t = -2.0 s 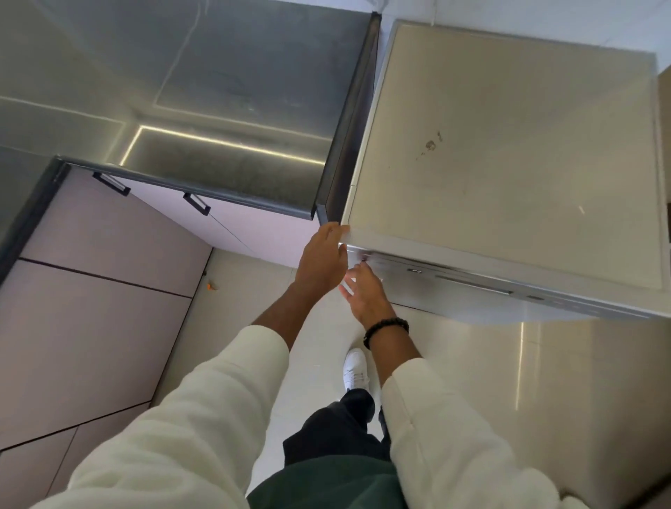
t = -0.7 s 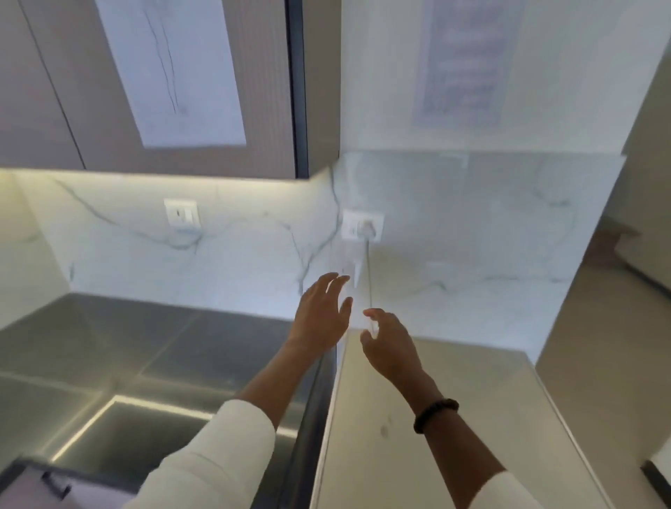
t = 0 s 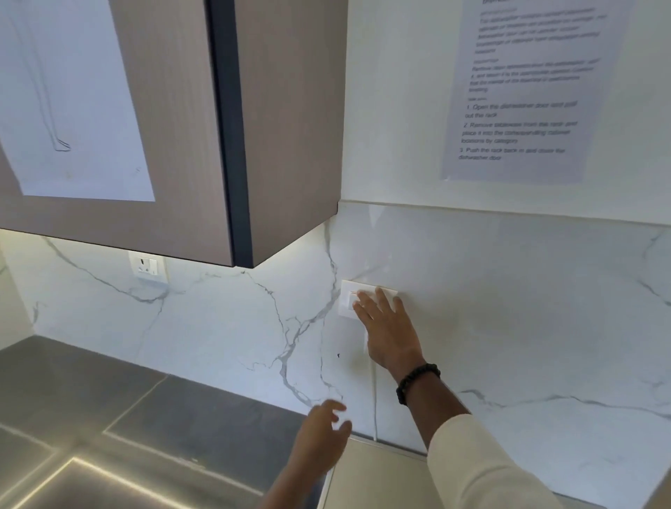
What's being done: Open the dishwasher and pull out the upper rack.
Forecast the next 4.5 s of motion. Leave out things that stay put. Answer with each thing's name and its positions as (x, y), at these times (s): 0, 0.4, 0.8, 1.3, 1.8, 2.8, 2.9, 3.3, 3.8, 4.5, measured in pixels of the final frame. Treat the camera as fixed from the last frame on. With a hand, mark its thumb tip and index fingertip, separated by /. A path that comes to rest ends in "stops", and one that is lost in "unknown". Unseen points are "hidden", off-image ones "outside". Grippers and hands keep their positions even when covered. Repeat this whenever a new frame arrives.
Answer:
left hand: (349, 422)/(349, 410) (354, 445)/(350, 428) (353, 382)/(347, 367) (354, 362)/(348, 347) (355, 397)/(352, 382) outside outside outside outside outside
right hand: (376, 334)/(361, 304) (376, 329)/(357, 303) (375, 328)/(361, 299) (377, 332)/(359, 299) (374, 376)/(380, 348) outside outside outside outside outside

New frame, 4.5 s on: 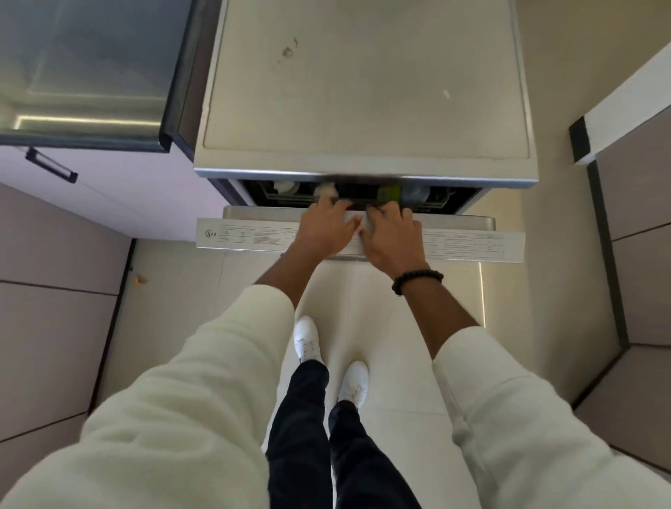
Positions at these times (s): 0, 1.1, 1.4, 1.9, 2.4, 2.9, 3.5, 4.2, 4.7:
steel dishwasher door: (360, 237) (347, 336) (348, 347) (346, 344) (348, 342) (343, 335) stops
left hand: (357, 216)/(349, 206) (325, 399)/(322, 380) (328, 404)/(323, 382) (327, 398)/(323, 378) (328, 397)/(324, 378) (329, 334)/(324, 323) (325, 237)/(322, 220) (334, 216)/(329, 196) (335, 223)/(329, 216)
right hand: (365, 225)/(373, 208) (339, 403)/(344, 386) (341, 404)/(341, 389) (343, 400)/(340, 384) (340, 397)/(340, 382) (332, 342)/(338, 326) (348, 251)/(354, 231) (361, 221)/(366, 201) (367, 225)/(366, 223)

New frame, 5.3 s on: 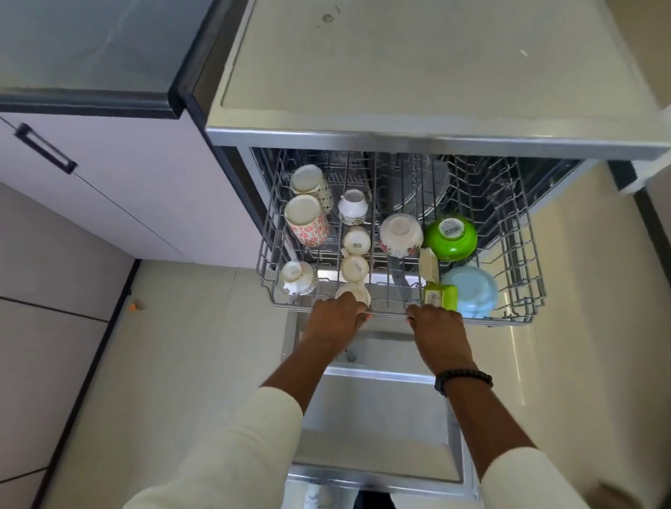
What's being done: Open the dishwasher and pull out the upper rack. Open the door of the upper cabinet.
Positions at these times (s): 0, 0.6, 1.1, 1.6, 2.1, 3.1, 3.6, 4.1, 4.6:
wire upper dishwasher rack: (396, 236) (395, 252) stops
left hand: (366, 314)/(363, 308) (361, 344)/(359, 338) (373, 314)/(367, 299) outside unknown
right hand: (413, 330)/(413, 328) (416, 370)/(412, 362) (400, 331)/(408, 307) outside unknown

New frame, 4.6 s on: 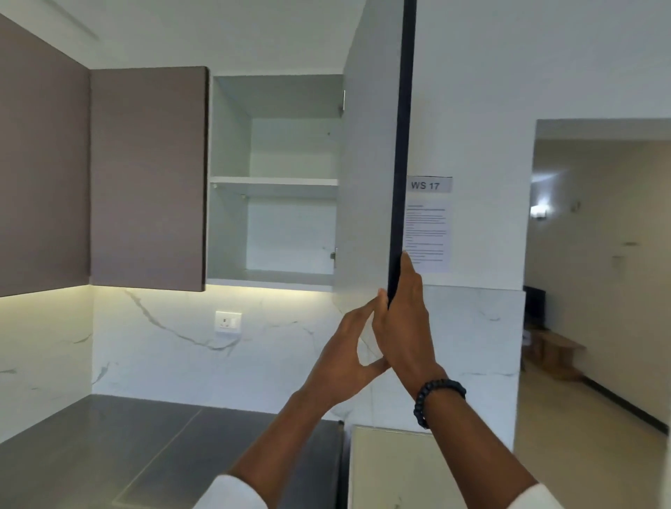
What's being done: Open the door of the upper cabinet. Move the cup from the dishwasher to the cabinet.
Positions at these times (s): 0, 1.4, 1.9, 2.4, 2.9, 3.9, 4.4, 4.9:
brown cabinet door with paper drawing: (372, 152) hidden hidden hidden hidden hidden (369, 238) (369, 238)
small white cup with orange motif: outside outside outside outside outside outside outside (184, 361)
small white cup with blue motif: outside outside outside outside outside outside outside (228, 368)
left hand: (400, 358)/(377, 298) outside outside outside outside outside outside (201, 358)/(202, 350)
right hand: (384, 287)/(408, 250) outside outside outside outside outside outside (216, 367)/(236, 356)

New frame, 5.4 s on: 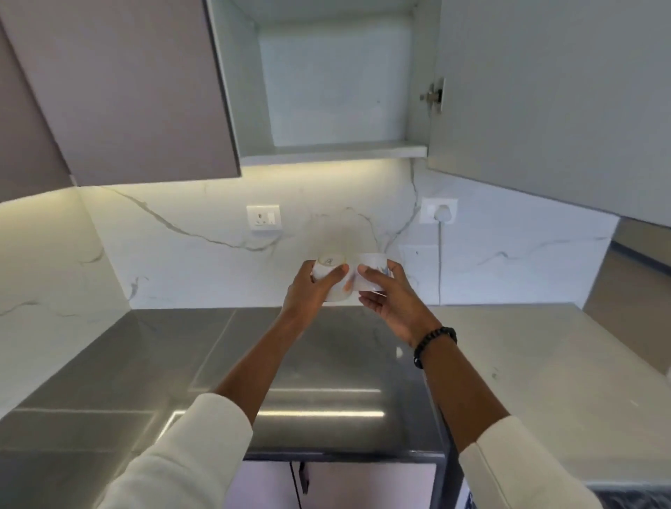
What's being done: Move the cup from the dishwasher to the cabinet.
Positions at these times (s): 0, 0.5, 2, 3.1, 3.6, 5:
small white cup with orange motif: (332, 277) (378, 334) (366, 134) (373, 129) stops
small white cup with blue motif: (370, 272) (412, 331) (393, 131) stops
left hand: (348, 265)/(330, 262) (393, 325)/(376, 320) (372, 115)/(357, 121) (379, 131)/(380, 125) (407, 309)/(411, 310) outside
right hand: (360, 268)/(369, 260) (397, 331)/(419, 316) (385, 127)/(398, 124) (385, 129)/(387, 116) (430, 299)/(424, 292) outside

